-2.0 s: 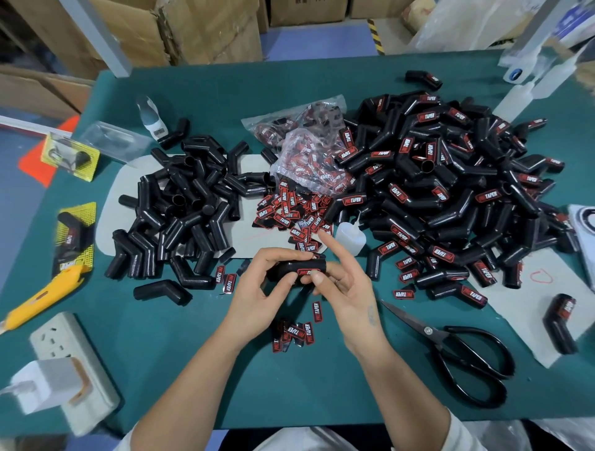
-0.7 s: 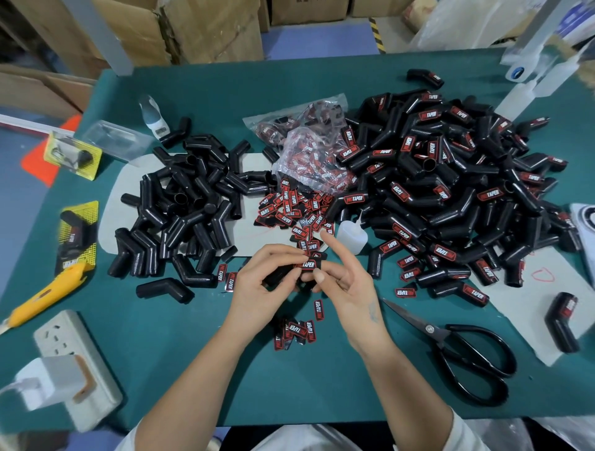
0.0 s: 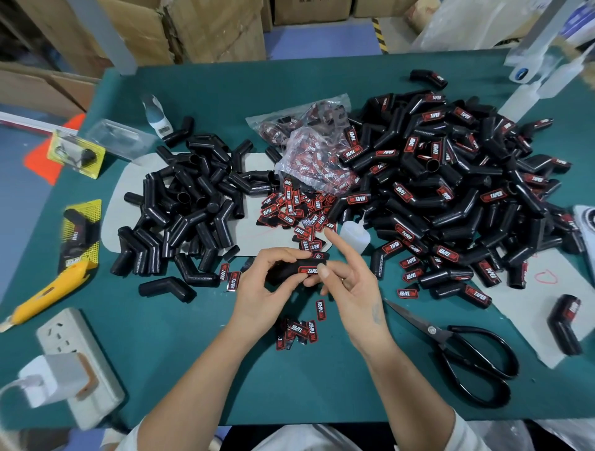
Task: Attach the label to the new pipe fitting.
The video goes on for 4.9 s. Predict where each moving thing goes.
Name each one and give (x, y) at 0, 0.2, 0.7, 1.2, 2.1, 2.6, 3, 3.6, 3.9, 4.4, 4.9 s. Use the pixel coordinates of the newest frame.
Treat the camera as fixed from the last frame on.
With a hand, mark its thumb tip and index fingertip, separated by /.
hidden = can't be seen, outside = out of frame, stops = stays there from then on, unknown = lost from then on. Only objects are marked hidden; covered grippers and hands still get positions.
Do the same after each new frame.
left hand: (303, 270)/(293, 254) (303, 271)/(296, 251) (293, 266)/(309, 266) (297, 268)/(312, 264) (302, 269)/(309, 266) (296, 266)/(305, 264) (293, 261)/(300, 259) (302, 269)/(312, 261) (293, 271)/(300, 255) (293, 273)/(295, 261) (301, 275)/(302, 265)
right hand: (320, 264)/(329, 230) (319, 263)/(330, 229) (309, 273)/(323, 232) (308, 274)/(323, 233) (310, 273)/(324, 230) (319, 269)/(319, 233) (322, 266)/(328, 229) (316, 271)/(320, 235) (319, 269)/(320, 238) (316, 272)/(317, 250) (313, 271)/(316, 248)

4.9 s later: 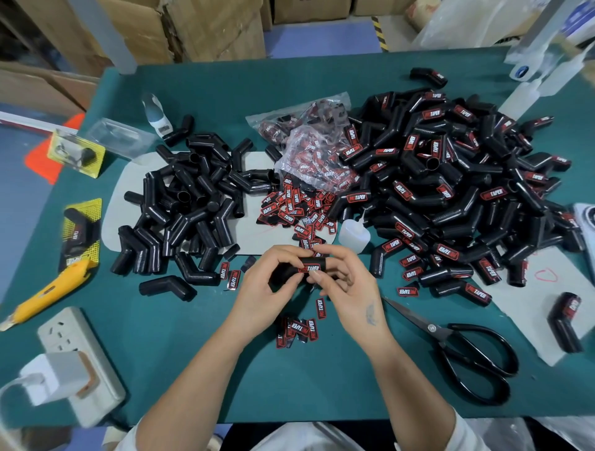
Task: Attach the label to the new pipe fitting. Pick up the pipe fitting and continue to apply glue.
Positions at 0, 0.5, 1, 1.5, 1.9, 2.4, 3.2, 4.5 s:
black elbow pipe fitting with red label: (297, 267) (294, 267) (299, 270) (424, 193) stops
plain black elbow pipe fitting: (222, 220) (222, 220) (222, 220) (234, 230) (244, 237) (258, 248) (242, 242) (278, 255)
white plastic glue bottle: (354, 236) (354, 236) (354, 236) (354, 236) (354, 236) (347, 243) (337, 249) (374, 242)
left hand: (301, 273)/(302, 263) (302, 269)/(298, 253) (290, 260)/(297, 251) (237, 238)/(243, 221) (226, 229)/(217, 204) (274, 252)/(276, 246) (273, 227)/(272, 228) (276, 239)/(292, 227)
right hand: (313, 270)/(316, 247) (313, 270)/(316, 241) (317, 276)/(311, 260) (442, 203)/(455, 186) (364, 243)/(380, 210) (343, 252)/(345, 235) (338, 259)/(335, 237) (374, 235)/(369, 224)

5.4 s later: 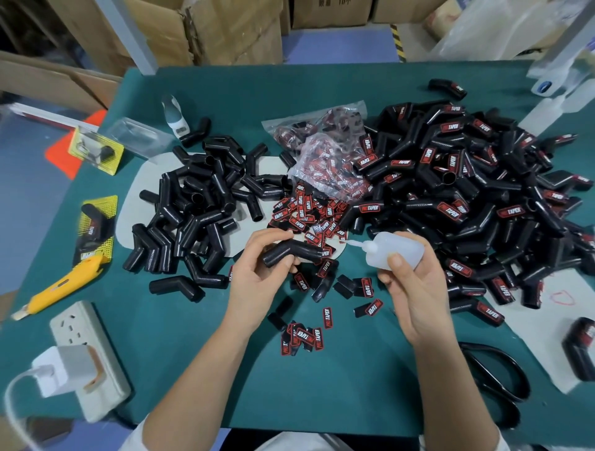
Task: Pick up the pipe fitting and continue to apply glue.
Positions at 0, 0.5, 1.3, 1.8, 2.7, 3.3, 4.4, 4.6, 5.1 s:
white plastic glue bottle: (394, 252) (390, 258) (382, 263) (384, 263) stops
left hand: (290, 255)/(290, 236) (293, 255)/(291, 241) (299, 260)/(300, 244) stops
right hand: (390, 251)/(394, 235) (380, 260)/(397, 243) (376, 261)/(387, 245) stops

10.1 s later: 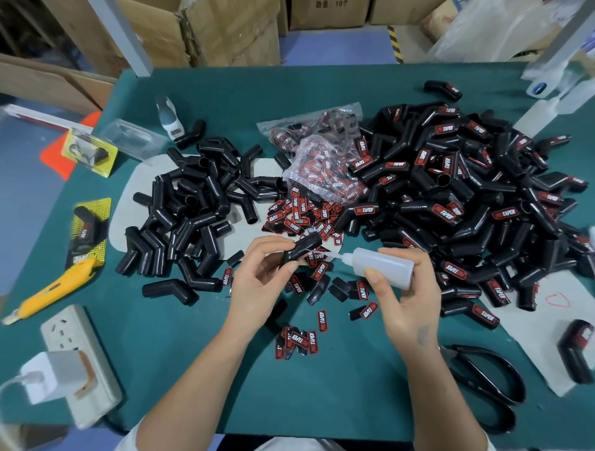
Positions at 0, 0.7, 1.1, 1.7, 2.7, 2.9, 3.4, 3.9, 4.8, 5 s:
right hand: (372, 269)/(386, 251) (377, 264)/(393, 250) (378, 265)/(393, 250) (385, 262)/(396, 248) (376, 264)/(391, 250) (378, 265)/(393, 250) (380, 264)/(396, 250) (381, 263)/(397, 249) (386, 262)/(399, 248) (381, 265)/(396, 250)

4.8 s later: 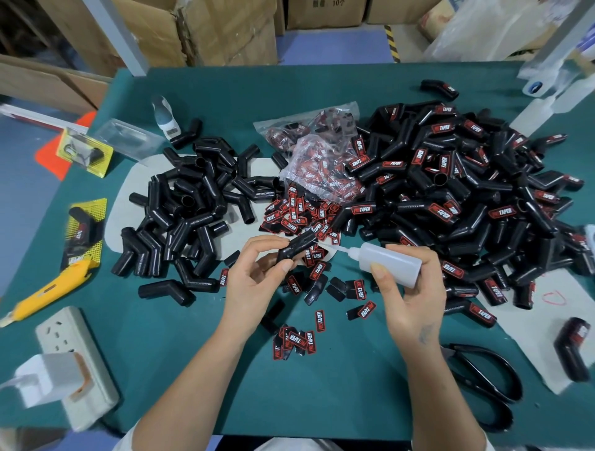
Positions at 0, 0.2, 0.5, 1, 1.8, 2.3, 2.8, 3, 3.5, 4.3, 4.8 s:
right hand: (383, 262)/(396, 247) (378, 265)/(393, 249) stops

